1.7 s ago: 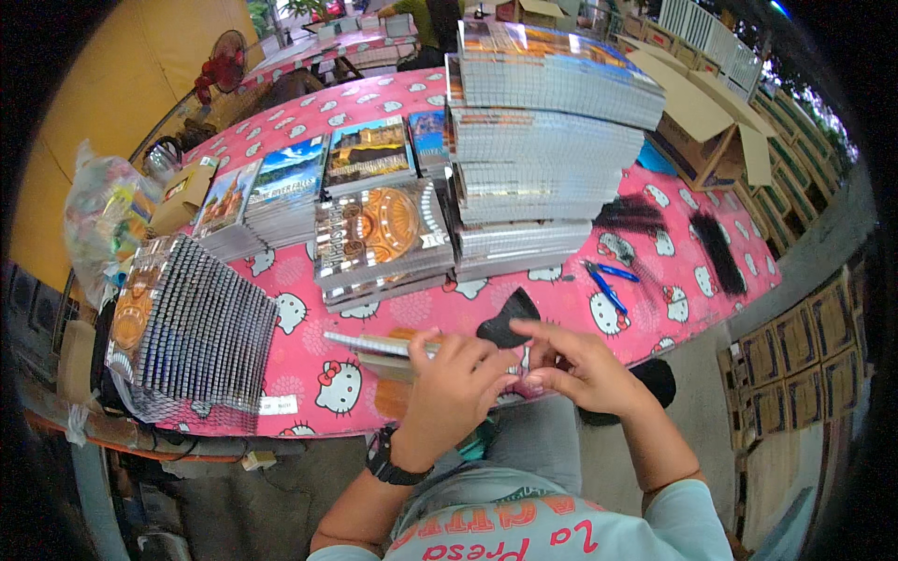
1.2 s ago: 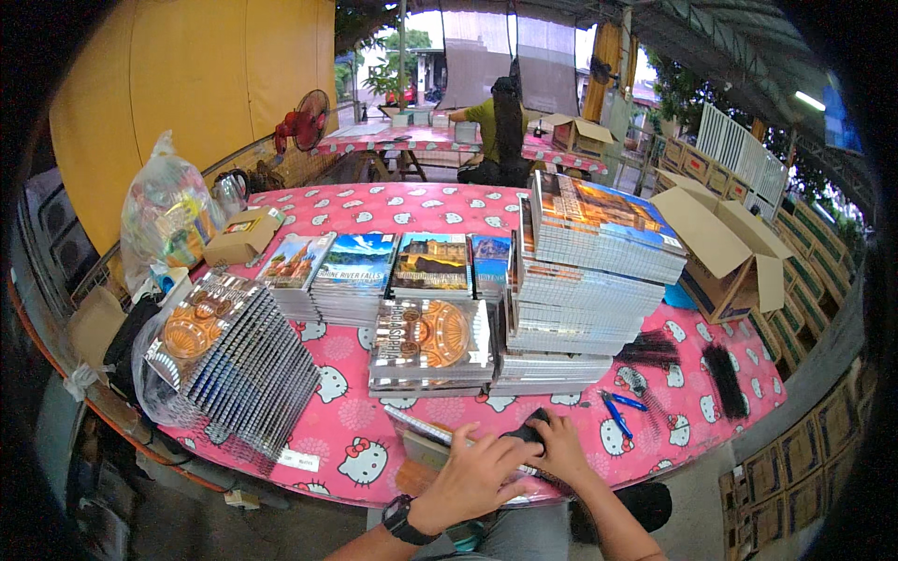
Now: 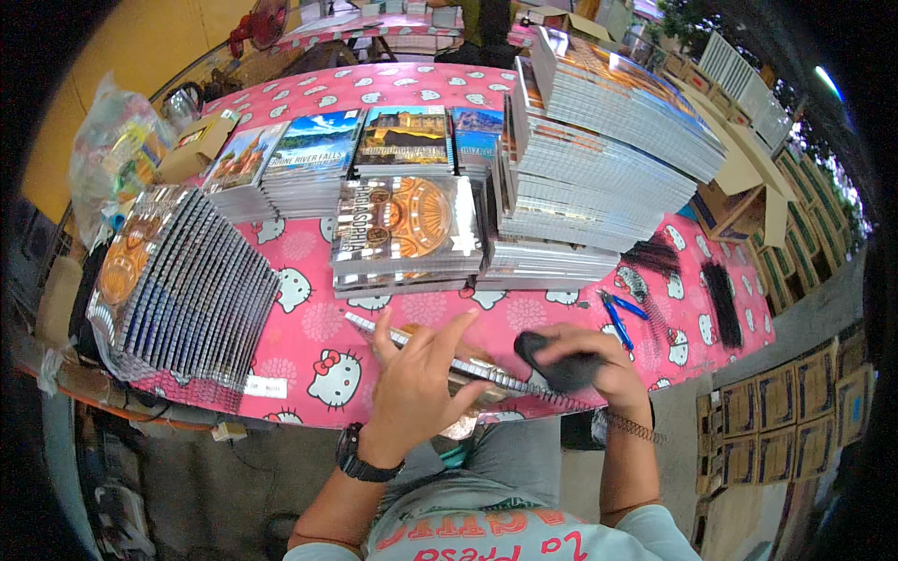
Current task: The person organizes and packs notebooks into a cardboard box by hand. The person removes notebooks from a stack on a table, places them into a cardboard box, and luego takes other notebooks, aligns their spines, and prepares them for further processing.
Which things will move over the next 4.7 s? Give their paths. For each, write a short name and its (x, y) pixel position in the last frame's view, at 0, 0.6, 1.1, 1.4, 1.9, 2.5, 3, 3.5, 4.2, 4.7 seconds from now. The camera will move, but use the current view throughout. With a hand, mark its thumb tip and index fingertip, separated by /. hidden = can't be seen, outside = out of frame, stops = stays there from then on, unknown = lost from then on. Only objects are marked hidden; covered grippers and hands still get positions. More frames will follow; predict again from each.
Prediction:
Hagia Sophia notebook with orange dome cover: (456, 372) (437, 362) (446, 356) (445, 353) (451, 354) (511, 385) (505, 395) (463, 356) (132, 240) (128, 246)
black grip pad: (557, 363) (493, 358) (455, 327) (436, 313) (444, 303) hidden hidden hidden (563, 340) (564, 337)
black spiral binding coil: (578, 407) (524, 391) (478, 361) (470, 357) (470, 353) (527, 342) (522, 352) (479, 309) hidden hidden
left hand: (479, 381)/(473, 308) (416, 349)/(336, 283) (381, 325)/(367, 292) (382, 322)/(370, 288) (377, 321)/(373, 293) (498, 337)/(500, 312) (504, 362)/(502, 343) (374, 294)/(374, 278) (117, 263)/(90, 234) (235, 224)/(228, 198)
right hand: (570, 379)/(539, 354) (521, 364)/(495, 338) (483, 341)/(464, 322) (473, 323)/(447, 309) (469, 303)/(447, 297) (555, 343)/(559, 318) (512, 359)/(536, 348) (621, 324)/(628, 273) (577, 337)/(584, 321) (578, 341)/(589, 324)

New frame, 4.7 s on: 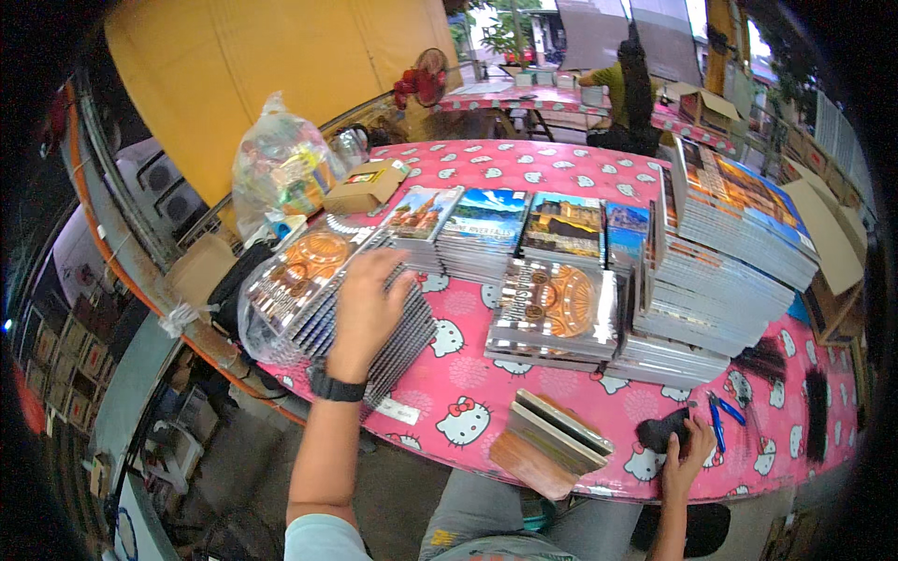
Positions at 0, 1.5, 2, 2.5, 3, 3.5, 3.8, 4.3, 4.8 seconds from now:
Hagia Sophia notebook with orange dome cover: (558, 303) (539, 299) (538, 299) (574, 404) (573, 418) (548, 426) (552, 425) (539, 427) (541, 428)
left hand: (413, 277)/(410, 255) (548, 349)/(563, 317) (543, 335)/(548, 318) (569, 479)/(594, 456) (510, 385)/(514, 367) (488, 395)/(488, 357) (497, 374)/(501, 358) (495, 373)/(496, 380) (485, 365)/(501, 356)
right hand: (675, 438)/(688, 424) (677, 440)/(686, 427) (680, 440)/(688, 428) (625, 436)/(621, 419) (630, 464)/(635, 448) (599, 473)/(622, 437) (617, 445)/(619, 427) (747, 395)/(752, 386) (801, 384)/(807, 365)

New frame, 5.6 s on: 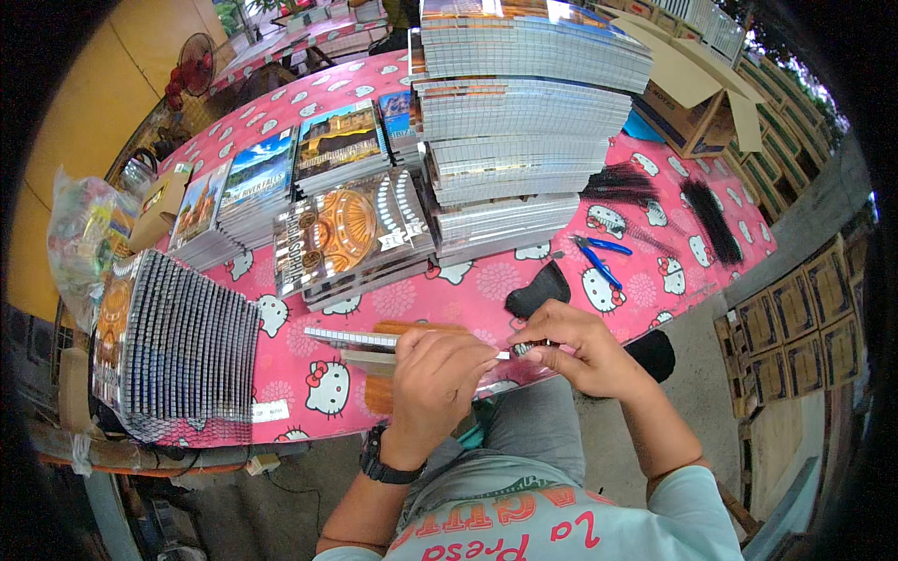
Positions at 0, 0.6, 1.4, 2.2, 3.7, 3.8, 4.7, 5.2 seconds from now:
Hagia Sophia notebook with orange dome cover: (393, 345) (396, 351) (391, 340) (389, 344) (423, 353) (421, 356) (411, 349) (421, 345)
black grip pad: (540, 292) (540, 292) (536, 294) (554, 323) (497, 304) (502, 311) (431, 300) (408, 307)
black spiral binding coil: (533, 346) (516, 361) hidden (585, 322) (538, 362) (534, 365) (464, 343) (449, 346)
left hand: (489, 364)/(489, 353) (483, 373)/(490, 364) (513, 356)/(508, 336) (509, 348)/(494, 335) (457, 365)/(429, 314) (449, 364)/(420, 314) (352, 339)/(325, 309) (344, 332)/(333, 307)
right hand: (532, 356)/(518, 338) (543, 359)/(507, 350) (530, 312)/(544, 263) (555, 352)/(553, 309) (515, 331)/(489, 319) (520, 333)/(489, 320) (442, 301)/(426, 290) (406, 302)/(387, 302)

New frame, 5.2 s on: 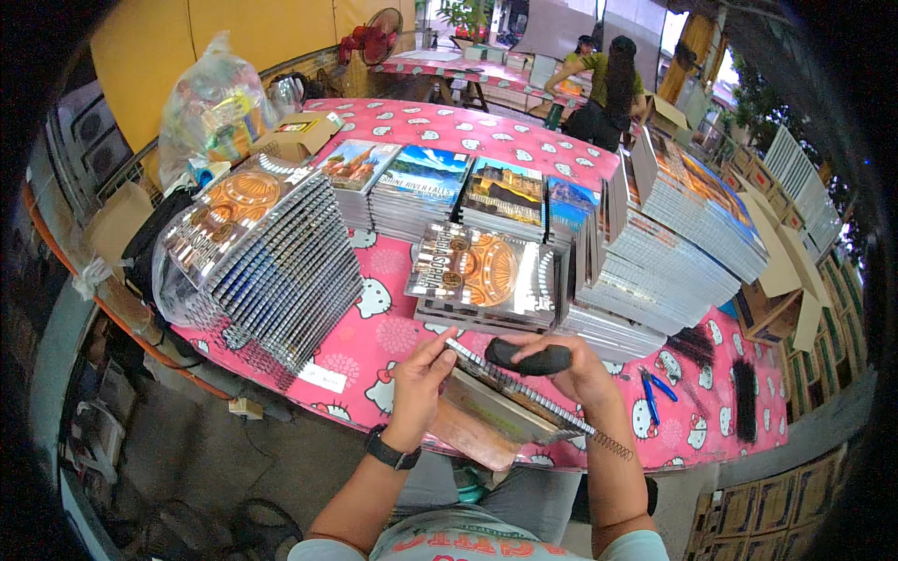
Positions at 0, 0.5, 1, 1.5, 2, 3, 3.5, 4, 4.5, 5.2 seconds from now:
Hagia Sophia notebook with orange dome cover: (511, 393) (515, 393) (528, 400) (549, 421) (570, 399) (251, 196) (231, 206) stops
Hagia Sophia notebook with orange dome cover: (484, 269) (484, 269) (484, 269) (484, 269) (484, 269) (484, 269) (484, 269) (471, 266) (527, 377) (483, 390)
black grip pad: (528, 358) (559, 376) hidden hidden hidden (579, 386) stops
black spiral binding coil: (547, 403) (533, 391) (550, 379) (561, 390) (558, 365) hidden hidden hidden hidden hidden
left hand: (454, 350)/(452, 324) (454, 352)/(458, 329) (538, 383)/(538, 367) (544, 393)/(548, 380) (534, 362)/(502, 315) (247, 178)/(226, 178) (223, 167)/(198, 146) (408, 262)/(404, 265) (442, 347)/(439, 325) (416, 365)/(406, 320)
right hand: (540, 354)/(511, 346) (553, 394)/(561, 367) (557, 396)/(568, 374) (541, 400)/(573, 385) (620, 370)/(625, 366) (616, 403)/(617, 382) (613, 410)/(612, 390) (616, 428)/(618, 410) (570, 425)/(578, 410) (638, 401)/(638, 395)

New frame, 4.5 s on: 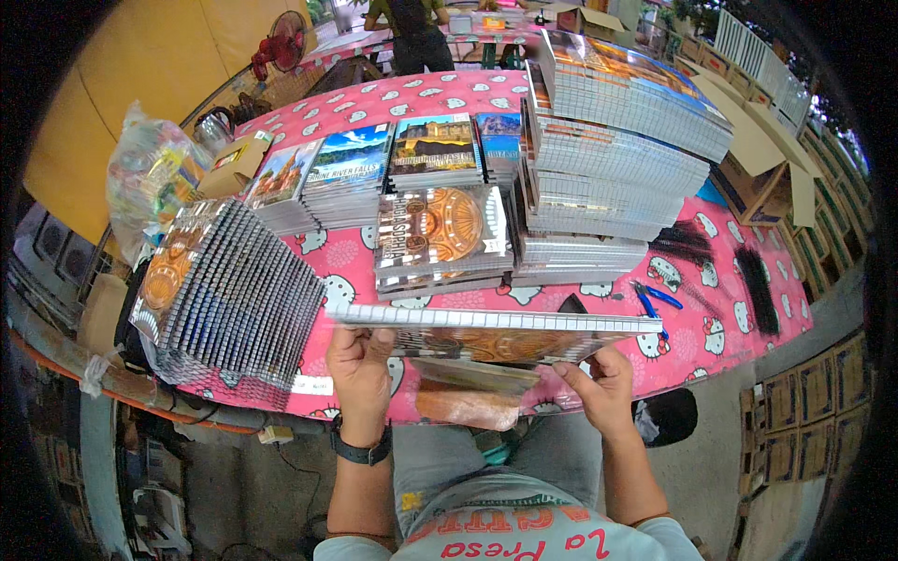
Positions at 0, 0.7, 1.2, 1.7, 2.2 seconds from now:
Hagia Sophia notebook with orange dome cover: (494, 334) (446, 361) (463, 358) (454, 354) (455, 347)
black spiral binding coil: hidden hidden (696, 266) (595, 360) (578, 373)
left hand: (386, 330)/(379, 309) (380, 353)/(363, 311) (391, 319)/(394, 301) (567, 384)/(558, 353) (550, 387)/(553, 363)
right hand: (559, 371)/(563, 353) (637, 324)/(636, 316) (701, 285)/(702, 269) (602, 372)/(593, 348) (586, 381)/(577, 368)

